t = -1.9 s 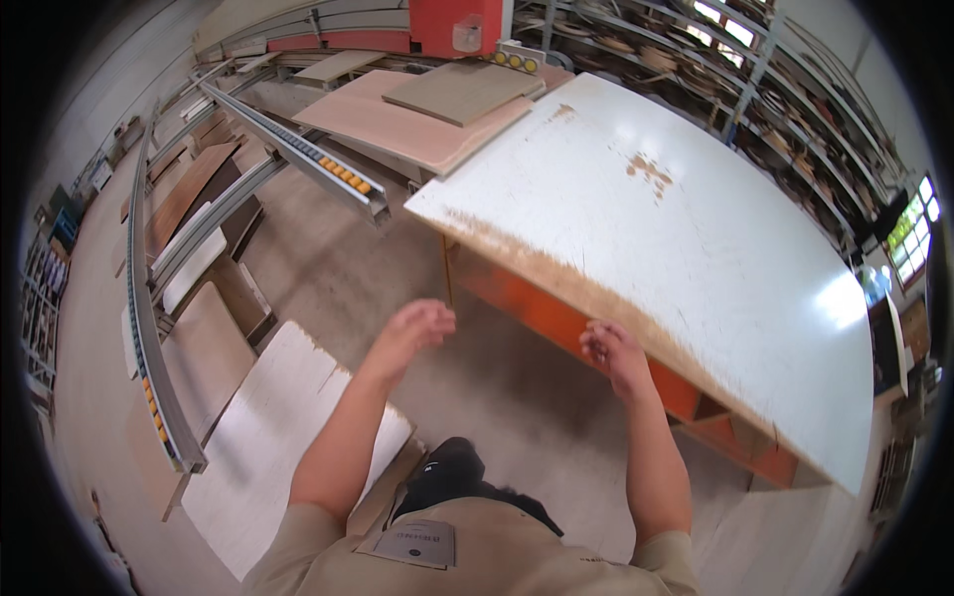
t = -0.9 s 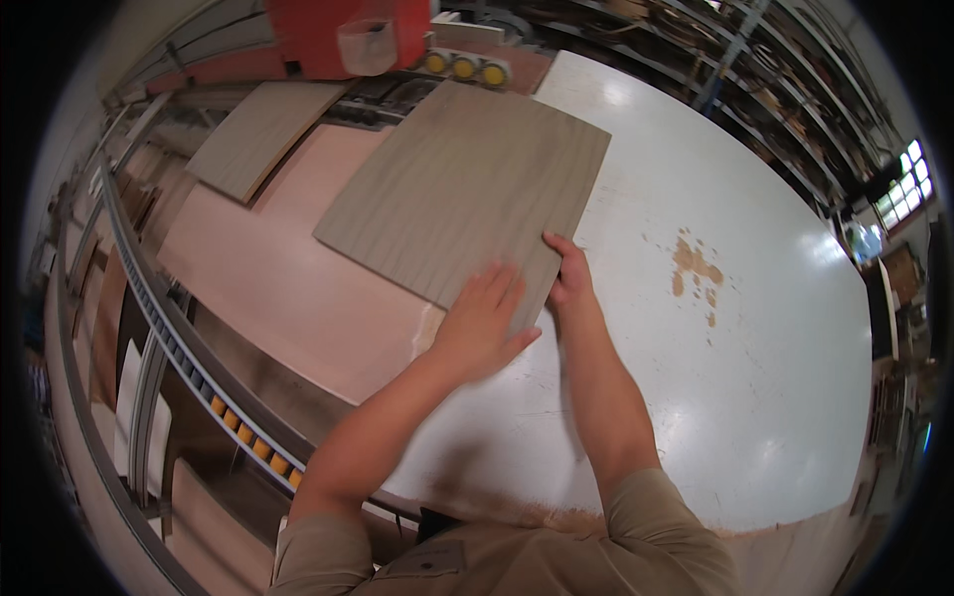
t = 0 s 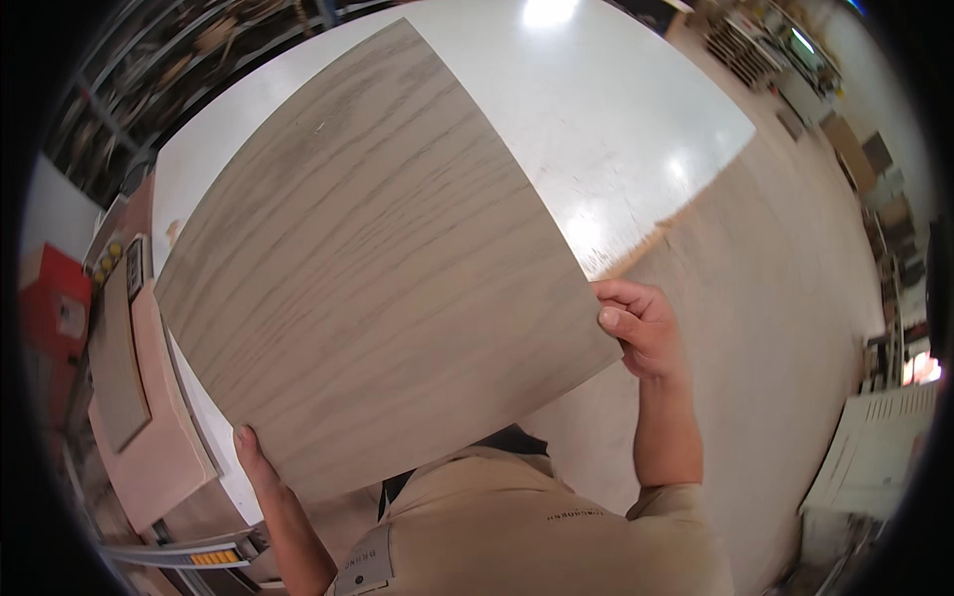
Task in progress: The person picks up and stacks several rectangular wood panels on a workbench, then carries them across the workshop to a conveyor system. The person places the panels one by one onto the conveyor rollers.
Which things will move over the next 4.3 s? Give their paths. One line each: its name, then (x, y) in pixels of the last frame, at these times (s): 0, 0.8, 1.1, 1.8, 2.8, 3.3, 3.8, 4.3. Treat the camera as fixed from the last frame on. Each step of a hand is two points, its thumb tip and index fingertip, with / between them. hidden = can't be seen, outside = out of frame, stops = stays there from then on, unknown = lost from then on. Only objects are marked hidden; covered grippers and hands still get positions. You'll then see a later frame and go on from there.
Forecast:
small gray wood-grain panel: (388, 276) (496, 290) (513, 278) (528, 226) (528, 226) hidden hidden hidden
small gray wood-grain panel: (118, 353) (118, 353) (118, 353) (112, 367) (224, 311) (472, 286) (487, 243) (410, 263)
left hand: (239, 428)/(248, 404) (384, 270)/(380, 271) (399, 253)/(374, 259) (148, 373)/(137, 385) (155, 347)/(168, 335) (368, 248)/(376, 244) (432, 197)/(415, 195) (138, 381)/(128, 390)
right hand: (599, 308)/(578, 291) (636, 364)/(632, 390) (625, 364)/(625, 356) (405, 305)/(406, 313) (339, 323)/(333, 306) (439, 367)/(451, 338) (350, 365)/(339, 366) (249, 339)/(254, 344)

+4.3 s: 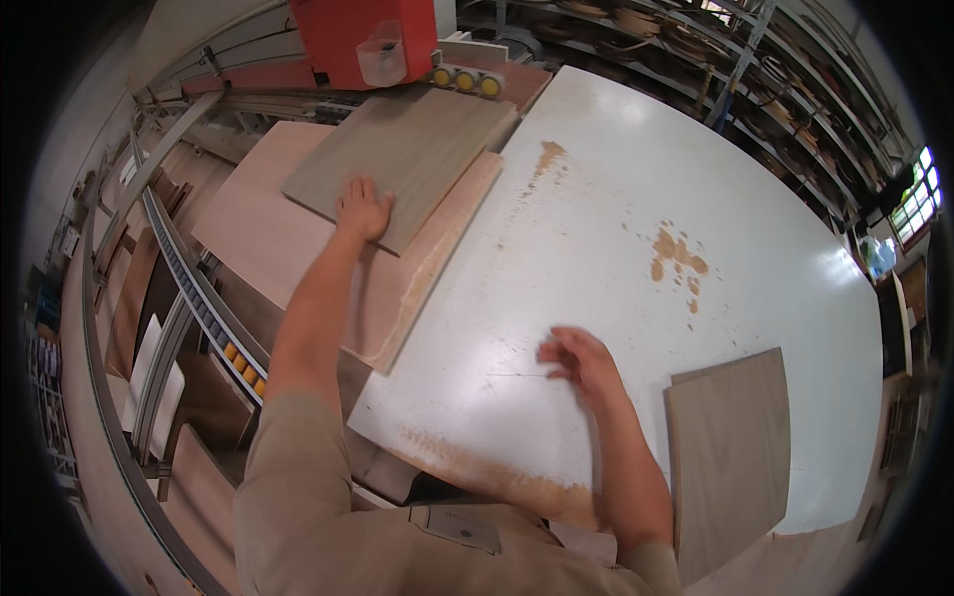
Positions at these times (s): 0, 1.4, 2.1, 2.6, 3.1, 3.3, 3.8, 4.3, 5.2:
small gray wood-grain panel: (402, 161) (747, 506) (743, 487) (779, 478) (804, 479) stops
long gray wood-grain panel: hidden hidden hidden (287, 223) (287, 223) (287, 223) (313, 247) (384, 276) (541, 394)
left hand: (393, 188)/(368, 175) (718, 395)/(719, 385) (730, 377)/(739, 348) (791, 404)/(804, 382) (497, 274)/(494, 259) (293, 304)/(299, 307) (297, 325)/(305, 323) (351, 408)/(356, 393) (314, 458)/(338, 431)
right hand: (565, 333)/(553, 331) (651, 496)/(667, 481) (696, 579)/(688, 569) (747, 577)/(741, 567) (780, 554)/(793, 560) (771, 459)/(797, 443) (590, 360)/(585, 340) (567, 159)/(567, 149) (791, 431)/(773, 427)

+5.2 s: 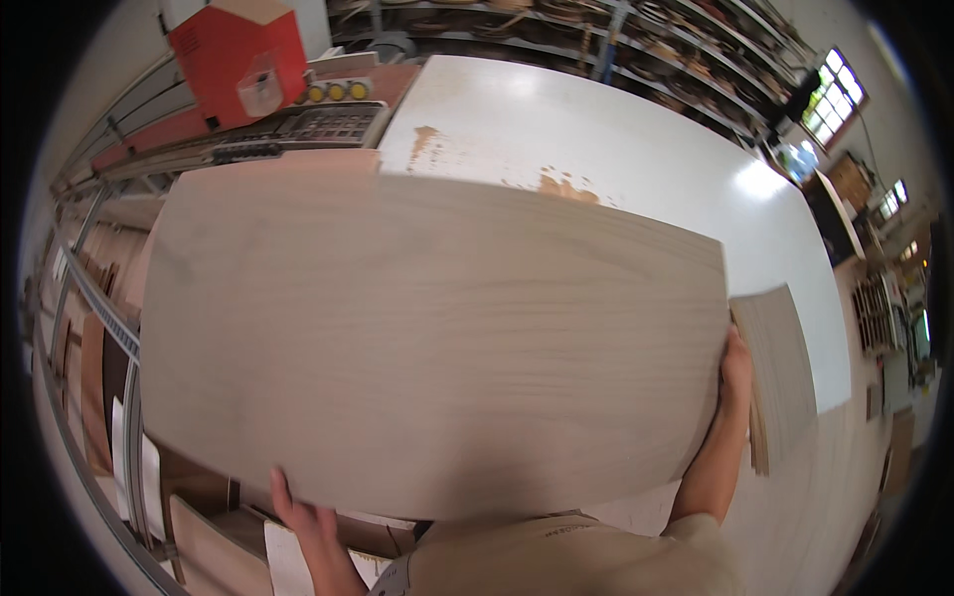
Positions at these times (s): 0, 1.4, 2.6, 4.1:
small gray wood-grain panel: (778, 372) (778, 372) (762, 429) (585, 340)
long gray wood-grain panel: (440, 343) (597, 348) (571, 304) (571, 304)
left hand: (271, 469)/(286, 440) (494, 292)/(465, 298) (762, 361)/(742, 338) (526, 229)/(509, 233)
right hand: (735, 325)/(716, 327) (681, 491)/(672, 485) (745, 515)/(739, 506) (648, 449)/(632, 438)

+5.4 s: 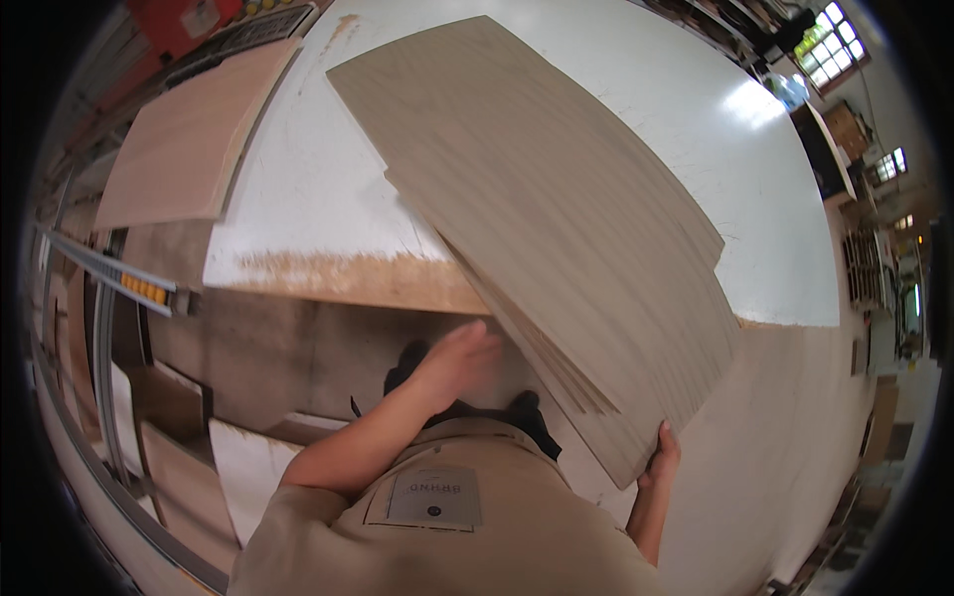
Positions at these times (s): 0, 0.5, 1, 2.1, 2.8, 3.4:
small gray wood-grain panel: (559, 261) (634, 319) (630, 323) (564, 373) outside outside
long gray wood-grain panel: (514, 201) (555, 249) (552, 255) (428, 255) outside outside
left hand: (477, 324)/(490, 329) (567, 360)/(548, 344) (566, 368)/(544, 342) (547, 505)/(531, 458) outside outside
right hand: (667, 423)/(658, 418) (724, 439)/(716, 434) (742, 247)/(733, 241) (684, 300)/(647, 245) outside outside

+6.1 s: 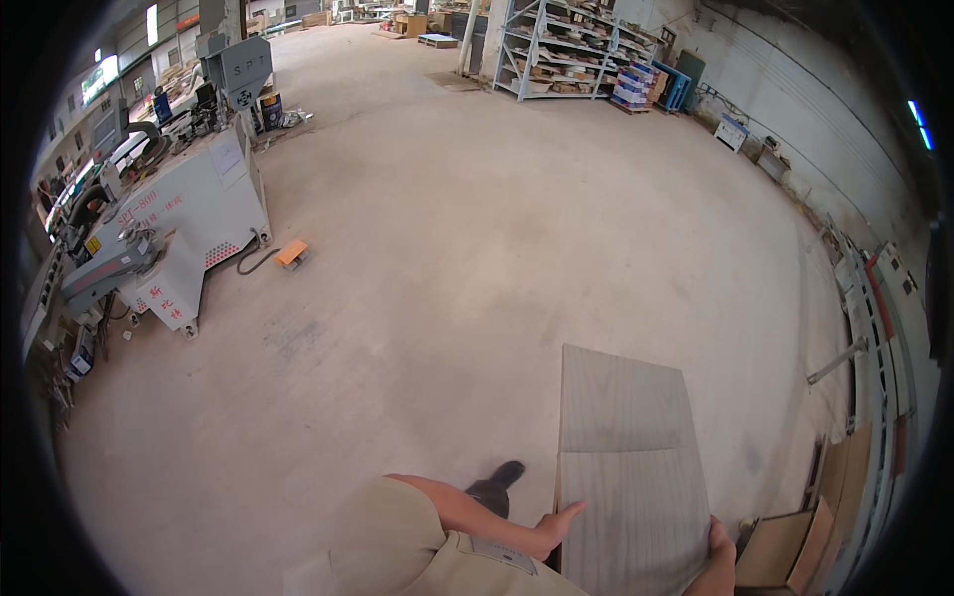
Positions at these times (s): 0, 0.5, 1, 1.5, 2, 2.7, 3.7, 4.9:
small gray wood-grain panel: (632, 524) (729, 352) (750, 274) (760, 236) (764, 215) (775, 203) (780, 188) (786, 180)
long gray wood-grain panel: (630, 477) (718, 323) (738, 257) (755, 226) (761, 208) (771, 199) (777, 184) (784, 179)
left hand: (584, 501)/(568, 515) (699, 339)/(685, 369) (729, 253)/(731, 270) (746, 218)/(749, 229) (753, 198)/(756, 208) (766, 189)/(766, 197) (774, 179)/(775, 185) (781, 173)/(782, 177)

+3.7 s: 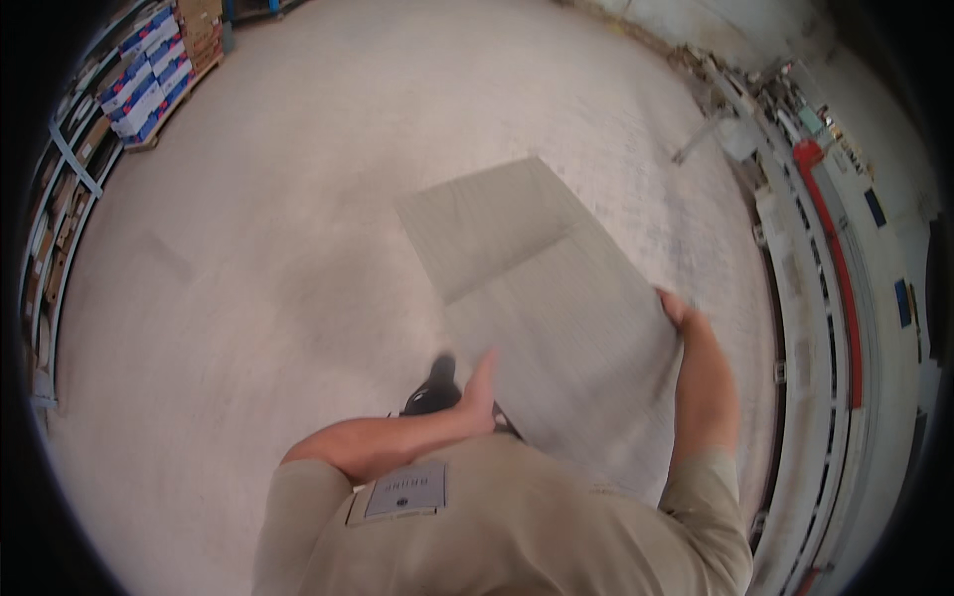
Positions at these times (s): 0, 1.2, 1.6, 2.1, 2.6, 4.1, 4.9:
small gray wood-grain panel: (563, 355) (581, 51) (593, 37) (616, 28) (647, 21) (708, 58) (734, 85)
long gray wood-grain panel: (540, 310) (572, 43) (588, 32) (613, 25) (645, 19) (710, 58) (735, 84)
left hand: (497, 351)/(518, 358) (554, 33)/(562, 47) (570, 19)/(575, 31) (596, 16)/(601, 25) (624, 17)/(631, 24) (694, 50)/(696, 57) (722, 76)/(724, 82)
right hand: (651, 285)/(640, 292) (614, 49)/(611, 58) (620, 39)/(620, 48) (639, 28)/(640, 37) (656, 10)/(662, 20) (717, 51)/(721, 59) (745, 85)/(747, 93)

